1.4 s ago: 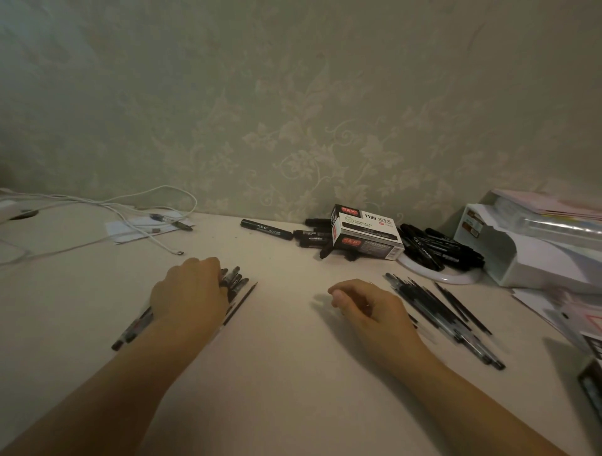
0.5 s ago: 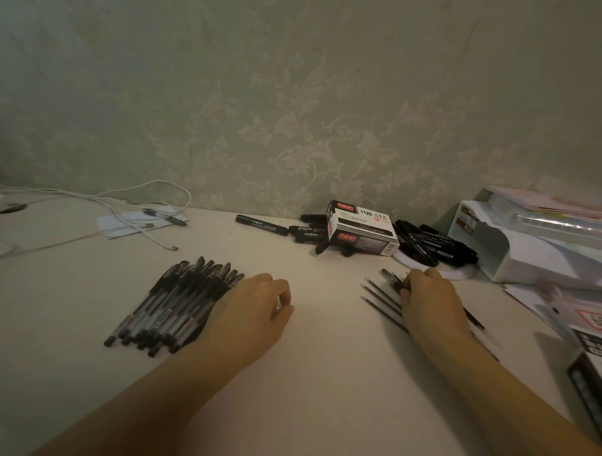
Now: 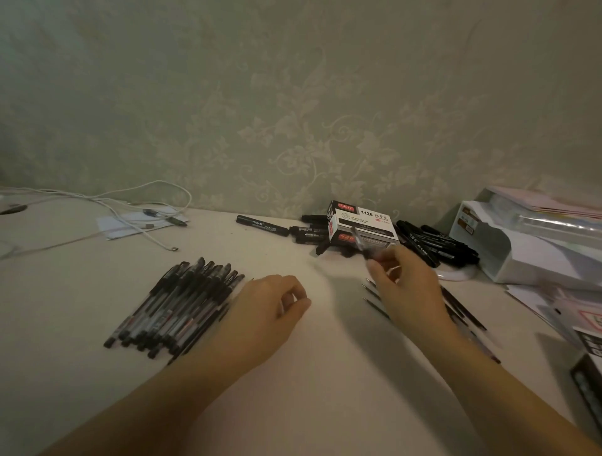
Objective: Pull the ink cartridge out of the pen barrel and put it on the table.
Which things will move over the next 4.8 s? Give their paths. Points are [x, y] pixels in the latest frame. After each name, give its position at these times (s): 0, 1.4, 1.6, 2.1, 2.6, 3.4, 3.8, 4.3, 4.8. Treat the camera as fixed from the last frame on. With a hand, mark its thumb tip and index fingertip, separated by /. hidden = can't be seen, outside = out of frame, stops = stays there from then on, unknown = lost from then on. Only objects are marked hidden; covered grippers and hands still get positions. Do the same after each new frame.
clear pen barrel with black grip: [371, 256] [298, 310] [297, 310] [298, 307] [289, 309] [303, 310] [306, 305] [307, 305] [299, 302]
clear pen cap with black clip: [359, 242] hidden hidden [329, 300] [337, 304] [332, 318] [330, 325] stops
left hand: [308, 295]/[306, 299] [321, 308]/[317, 318] [323, 308]/[319, 318] [322, 303]/[316, 312] [322, 308]/[310, 317] [322, 313]/[309, 314] [321, 307]/[314, 317] [322, 306]/[312, 313] [320, 303]/[311, 312]
right hand: [369, 259]/[370, 259] [318, 295]/[322, 308] [319, 293]/[324, 307] [325, 286]/[326, 297] [331, 305]/[330, 305] [316, 299]/[313, 316] [318, 299]/[318, 315] [322, 296]/[317, 308] [326, 292]/[318, 302]

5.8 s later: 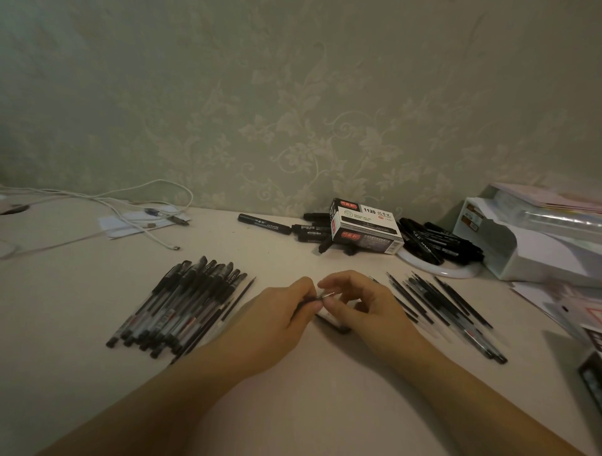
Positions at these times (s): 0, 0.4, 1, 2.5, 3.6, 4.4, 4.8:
clear pen barrel with black grip: [304, 302] [304, 302] [306, 297] [304, 294] [249, 277] [302, 293] [297, 293]
small metal pen tip cone: [327, 295] [327, 294] [333, 287] [340, 306] stops
thin black ink cartridge: hidden hidden [324, 291] [344, 272] hidden hidden hidden
thin black ink cartridge: [238, 299] [238, 299] [238, 299] [238, 299] [252, 282] [337, 278] [359, 274]
left hand: [322, 303]/[313, 311] [322, 304]/[314, 312] [320, 299]/[324, 297] [319, 290]/[335, 263] [256, 281]/[243, 276] [327, 288]/[328, 293] [320, 285]/[322, 287]
right hand: [322, 298]/[319, 289] [322, 297]/[321, 290] [332, 285]/[328, 282] [357, 262]/[347, 262] [360, 283]/[353, 275] [325, 282]/[317, 283] [375, 257]/[361, 266]

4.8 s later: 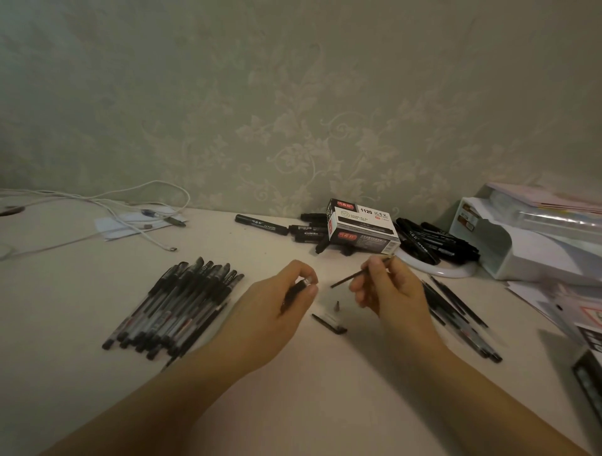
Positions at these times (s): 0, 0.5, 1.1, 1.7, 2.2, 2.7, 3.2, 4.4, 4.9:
clear pen barrel with black grip: [293, 293] [293, 296] [292, 302] [292, 297] [290, 302] [292, 308] [297, 307] [309, 299] [303, 302]
small metal pen tip cone: [337, 307] [337, 307] [337, 307] [336, 307] [335, 307] [322, 293] [319, 300] [320, 297] [325, 297]
thin black ink cartridge: [356, 275] [356, 271] [358, 267] [316, 280] [315, 289] hidden hidden hidden hidden
left hand: [317, 285]/[319, 287] [316, 289]/[321, 293] [313, 294]/[317, 301] [317, 289]/[320, 294] [311, 291]/[318, 294] [318, 297]/[323, 301] [317, 302]/[320, 306] [313, 294]/[318, 317] [323, 300]/[325, 300]
right hand: [371, 258]/[358, 267] [378, 255]/[364, 263] [375, 251]/[361, 260] [324, 282]/[320, 279] [333, 304]/[328, 304] [323, 295]/[319, 289] [320, 300]/[318, 301] [321, 299]/[317, 297] [327, 283]/[328, 313]

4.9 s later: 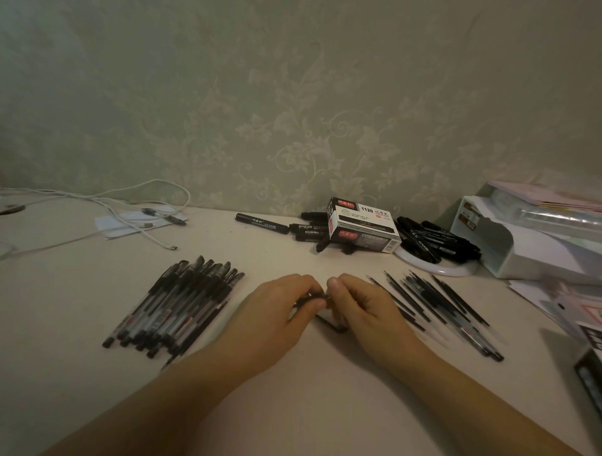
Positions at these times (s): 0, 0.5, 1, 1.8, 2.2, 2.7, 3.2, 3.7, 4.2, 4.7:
clear pen barrel with black grip: [304, 300] [303, 300] [306, 298] [285, 295] [285, 299] [296, 304] [297, 299] [297, 298] [177, 259] hidden
clear pen cap with black clip: [331, 323] [331, 323] [331, 323] [327, 307] [325, 300] [335, 299] [324, 300] [327, 295] [191, 249] hidden
small metal pen tip cone: [325, 295] [322, 293] [324, 295] [310, 288] [313, 292] [321, 301] hidden hidden hidden hidden
left hand: [324, 298]/[326, 298] [323, 298]/[326, 297] [328, 299]/[323, 298] [302, 290]/[304, 290] [304, 294]/[308, 292] [318, 300]/[317, 297] [315, 297]/[316, 298] [316, 292]/[318, 293] [180, 252]/[177, 255] [205, 250]/[202, 251]
right hand: [327, 282]/[328, 311] [322, 287]/[322, 301] [325, 288]/[328, 309] [312, 314]/[329, 291] [325, 299]/[332, 297] [321, 307]/[327, 294] [323, 300]/[324, 293] [322, 296]/[322, 283] [330, 291]/[325, 282] [330, 291]/[325, 288]

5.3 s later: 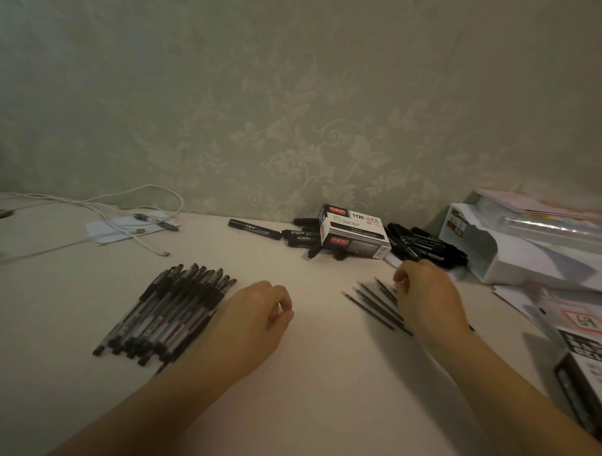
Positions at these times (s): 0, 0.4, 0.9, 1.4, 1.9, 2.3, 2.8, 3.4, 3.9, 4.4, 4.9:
clear pen barrel with black grip: hidden hidden hidden hidden [318, 327] [293, 307] [286, 309] [287, 306] [300, 304] [293, 311] [293, 310]
clear pen cap with black clip: hidden hidden hidden hidden [332, 276] [314, 299] [318, 297] [317, 303] [318, 322] stops
left hand: [293, 306]/[293, 308] [294, 311]/[293, 314] [293, 310]/[294, 313] [293, 310]/[294, 314] [314, 295]/[310, 315] [304, 307]/[305, 312] [311, 303]/[313, 299] [296, 304]/[292, 301] [310, 303]/[312, 308] [311, 308]/[308, 307] [311, 307]/[313, 306]
right hand: [401, 281]/[395, 278] [414, 294]/[409, 288] [407, 292]/[408, 292] [409, 298]/[406, 292] [334, 276]/[329, 260] [305, 307]/[305, 302] [314, 302]/[314, 299] [321, 308]/[328, 306] [313, 293]/[314, 312] [312, 291]/[309, 302] [311, 298]/[311, 301]

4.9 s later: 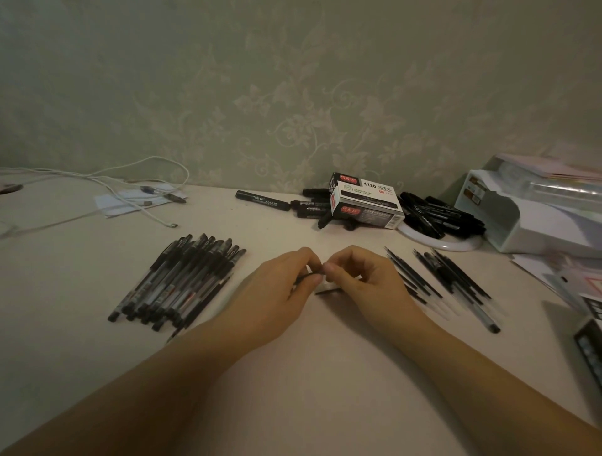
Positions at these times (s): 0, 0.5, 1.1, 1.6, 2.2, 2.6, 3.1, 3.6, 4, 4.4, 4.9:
clear pen barrel with black grip: [305, 275] [308, 271] [298, 271] [302, 266] [280, 260] [265, 262] [248, 264] [268, 294] [309, 266] stops
small metal pen tip cone: [323, 271] [342, 257] [346, 274] [346, 274] [346, 274] [346, 274] [346, 274] hidden hidden hidden hidden
thin black ink cartridge: hidden [321, 266] [325, 260] [343, 242] [356, 266] [363, 269] [373, 273] [385, 277] hidden hidden hidden
thin black ink cartridge: hidden hidden hidden hidden hidden hidden hidden [305, 286] [368, 245] [362, 245] [367, 240]
left hand: [322, 275]/[324, 274] [314, 268]/[325, 265] [311, 267]/[331, 252] [314, 261]/[334, 234] [293, 262]/[291, 249] [229, 261]/[220, 255] [251, 260]/[241, 271] [301, 243]/[309, 262] [315, 263]/[331, 269] stops
right hand: [323, 266]/[322, 269] [343, 253]/[342, 250] [348, 254]/[342, 251] [351, 239]/[341, 236] [363, 267]/[358, 266] [368, 258]/[362, 254] [359, 247]/[352, 240] [303, 278]/[299, 285] [372, 238]/[360, 241] [364, 237]/[355, 241] [365, 235]/[357, 240]

